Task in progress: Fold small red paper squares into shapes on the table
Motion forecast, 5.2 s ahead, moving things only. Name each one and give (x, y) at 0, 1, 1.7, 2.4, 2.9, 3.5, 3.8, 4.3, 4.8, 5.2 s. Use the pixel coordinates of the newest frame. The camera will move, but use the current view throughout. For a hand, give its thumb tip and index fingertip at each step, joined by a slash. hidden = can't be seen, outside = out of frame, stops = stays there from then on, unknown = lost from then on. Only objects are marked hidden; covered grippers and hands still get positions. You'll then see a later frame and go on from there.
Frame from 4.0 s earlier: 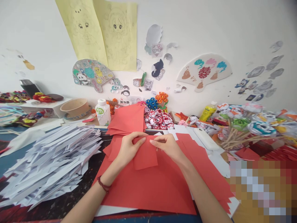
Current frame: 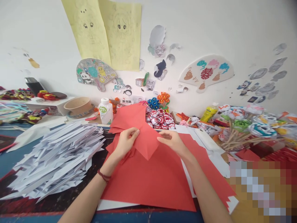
small creased red paper: (147, 141) (162, 149) (150, 163) (145, 144) (148, 148) (153, 146) (152, 148) (151, 157) (150, 161) (150, 162)
left hand: (141, 131)/(139, 137) (142, 141)/(140, 148) (152, 145)/(145, 152) (140, 131)/(140, 135) (147, 136)/(149, 141) (156, 147)/(155, 131) (143, 134)/(144, 128) (153, 144)/(151, 148) stops
right hand: (158, 138)/(157, 138) (166, 133)/(164, 136) (154, 146)/(152, 149) (160, 136)/(156, 140) (160, 141)/(149, 140) (157, 137)/(155, 137) (157, 139)/(156, 141) (153, 146)/(159, 152) (155, 145)/(164, 150) (156, 143)/(166, 147)

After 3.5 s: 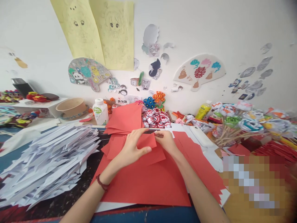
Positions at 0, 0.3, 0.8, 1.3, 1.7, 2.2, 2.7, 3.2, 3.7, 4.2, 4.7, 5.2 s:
small creased red paper: (148, 146) (147, 147) (146, 157) (145, 161) (145, 161) (140, 156) (142, 151) (142, 147) (142, 148) (142, 147) (142, 138) (145, 134)
left hand: (151, 147)/(150, 130) (138, 134)/(140, 128) (148, 143)/(147, 147) (148, 144)/(148, 147) (148, 142)/(148, 146) (142, 142)/(140, 145) (141, 140)/(140, 141) (137, 140)/(132, 145) (137, 143)/(128, 146) (136, 149)/(128, 147) (135, 137)/(127, 141) (140, 138)/(142, 133)
right hand: (152, 136)/(150, 136) (153, 138)/(152, 140) (149, 145)/(155, 151) (150, 144)/(159, 148) (151, 142)/(161, 146) (154, 143)/(158, 148) (156, 139)/(162, 146) (156, 137)/(155, 137) (156, 137)/(156, 137) (155, 136)/(156, 136) (152, 133)/(150, 140) (149, 135)/(149, 144)

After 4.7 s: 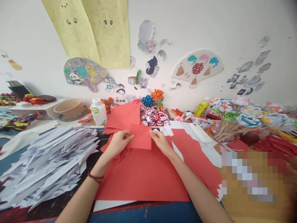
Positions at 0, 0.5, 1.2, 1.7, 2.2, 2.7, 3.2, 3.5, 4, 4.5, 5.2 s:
small creased red paper: (140, 137) (143, 133) (142, 139) (142, 140) (142, 140) (141, 141) (140, 146) (141, 146) (144, 140) (148, 135) (145, 150)
left hand: (134, 136)/(126, 140) (138, 137)/(141, 131) (139, 133)/(140, 133) (140, 134)/(141, 135) (140, 134)/(140, 135) (140, 134)/(140, 135) (138, 132)/(137, 137) (137, 131)/(133, 139) (141, 133)/(136, 143) (145, 138)/(143, 143) (144, 140)/(140, 147)
right hand: (150, 131)/(148, 139) (147, 133)/(148, 142) (145, 135)/(148, 143) (147, 135)/(148, 143) (147, 135)/(147, 144) (147, 135)/(148, 145) (144, 140)/(148, 149) (145, 140)/(150, 148) (149, 135)/(154, 144) (154, 130)/(157, 139) (147, 138)/(146, 140)

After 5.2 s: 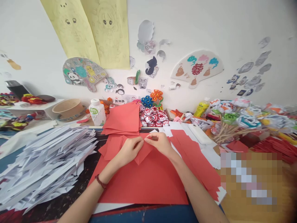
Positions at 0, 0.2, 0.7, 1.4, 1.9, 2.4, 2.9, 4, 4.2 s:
small creased red paper: (143, 152) (144, 153) (155, 135) (148, 156) (144, 142) (144, 135) (147, 139) (142, 144) (143, 148)
left hand: (143, 142)/(138, 149) (141, 143)/(137, 147) (131, 137)/(131, 142) (143, 142)/(141, 149) (132, 134)/(131, 139) unknown
right hand: (145, 139)/(145, 141) (147, 138)/(147, 140) (160, 128)/(159, 131) (146, 145)/(145, 149) (154, 143)/(153, 146) (148, 135)/(148, 139) (145, 140)/(146, 140) (151, 136)/(150, 137) (148, 137)/(146, 140)

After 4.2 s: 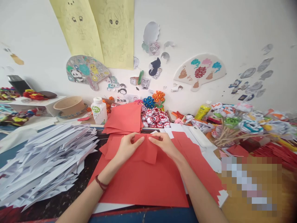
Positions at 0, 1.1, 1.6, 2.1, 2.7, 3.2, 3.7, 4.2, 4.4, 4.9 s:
small creased red paper: (145, 149) (146, 161) (144, 149) (144, 144) (141, 139) (138, 133) (134, 128) (141, 134) (142, 134) (141, 141)
small red paper strip: hidden hidden hidden hidden (153, 138) (151, 130) (157, 126) (149, 130) (150, 131) (146, 141)
left hand: (144, 138)/(142, 142) (146, 141)/(147, 144) (143, 137)/(142, 140) (142, 134)/(138, 139) (144, 137)/(144, 139) unknown
right hand: (150, 138)/(148, 140) (149, 141)/(149, 147) (151, 139)/(148, 140) (152, 137)/(149, 134) (153, 136)/(150, 135) (151, 138)/(148, 137) (156, 133)/(153, 133) (149, 137)/(143, 144) (150, 136)/(144, 144) (145, 143)/(147, 154)

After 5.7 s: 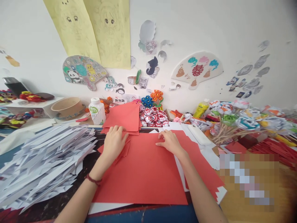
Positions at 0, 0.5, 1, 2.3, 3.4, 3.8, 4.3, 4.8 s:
small red paper square: (149, 150) (149, 150) (149, 149) (147, 131) (150, 138) (145, 142) (143, 141) (142, 142)
left hand: (127, 133)/(126, 132) (143, 144)/(142, 144) (150, 156)/(145, 149) (147, 142)/(148, 133) (147, 139)/(146, 134) (149, 138)/(147, 132) (148, 141)/(145, 137) (142, 137)/(143, 137)
right hand: (157, 143)/(160, 139) (156, 145)/(158, 139) (155, 145)/(157, 139) (149, 133)/(146, 131) (147, 138)/(147, 138) (146, 137)/(149, 141) (147, 135)/(146, 138) (148, 134)/(147, 138)

